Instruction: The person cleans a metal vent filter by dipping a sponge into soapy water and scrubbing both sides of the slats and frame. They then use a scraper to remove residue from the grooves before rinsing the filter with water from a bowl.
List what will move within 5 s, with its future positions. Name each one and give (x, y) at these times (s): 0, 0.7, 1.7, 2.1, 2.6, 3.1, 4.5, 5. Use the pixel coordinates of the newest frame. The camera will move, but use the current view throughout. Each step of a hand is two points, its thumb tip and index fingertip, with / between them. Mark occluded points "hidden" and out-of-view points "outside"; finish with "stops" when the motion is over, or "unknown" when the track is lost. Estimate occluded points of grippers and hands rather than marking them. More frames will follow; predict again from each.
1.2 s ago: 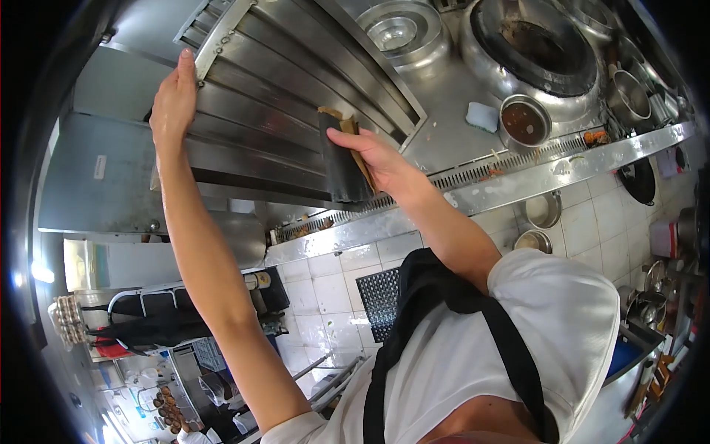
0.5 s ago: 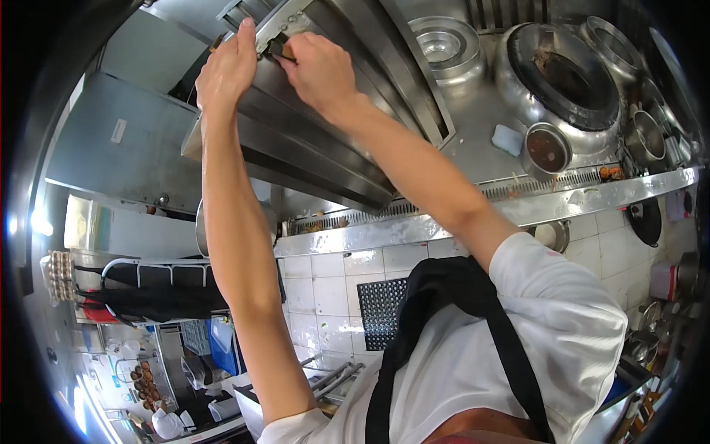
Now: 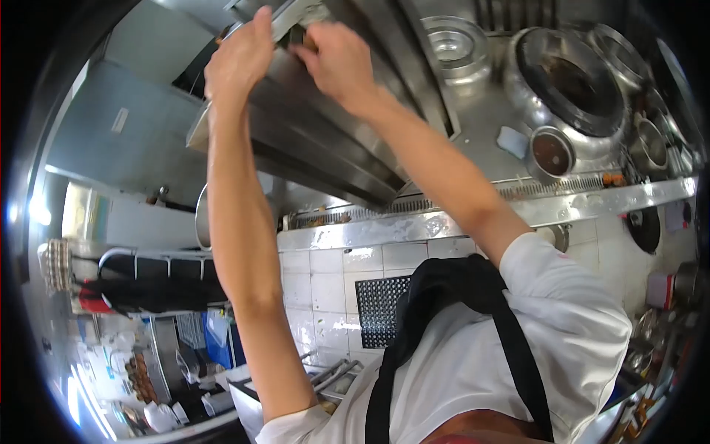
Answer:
slatted metal vent filter: (319, 109) (315, 102) (328, 100) (322, 106) (315, 109) (316, 110) (357, 69) (351, 70)
black and yellow scouring pad: (297, 39) (286, 37) (297, 47) (315, 71) (327, 84) (311, 72) outside (383, 24)
left hand: (266, 14)/(256, 27) (254, 20)/(249, 34) (269, 18)/(251, 42) (269, 20)/(250, 42) (264, 22)/(247, 42) (269, 19)/(251, 44) outside/(281, 13) outside/(276, 11)
right hand: (298, 47)/(314, 43) (298, 58)/(315, 53) (307, 61)/(313, 52) (324, 74)/(328, 65) (335, 88)/(342, 78) (324, 81)/(329, 70) (333, 11)/(346, 8) (351, 35)/(360, 32)

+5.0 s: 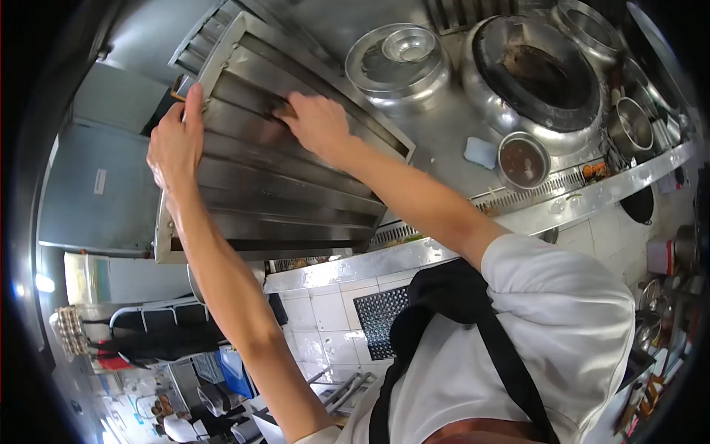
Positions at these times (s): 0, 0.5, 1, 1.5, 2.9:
slatted metal vent filter: (275, 155) (280, 157) (282, 153) (241, 185) (288, 144)
black and yellow scouring pad: (284, 110) (225, 83) (256, 88) (435, 176) (472, 176)
small steel bowl: (408, 44) (408, 44) (408, 44) (408, 44) (396, 64)
left hand: (200, 82)/(188, 108) (204, 86)/(190, 107) (208, 78)/(191, 100) (212, 98)/(187, 113) (197, 116)/(175, 134)
right hand: (268, 111)/(278, 102) (245, 99)/(258, 88) (251, 91)/(264, 82) (408, 171)/(408, 156) (418, 49)/(408, 35)

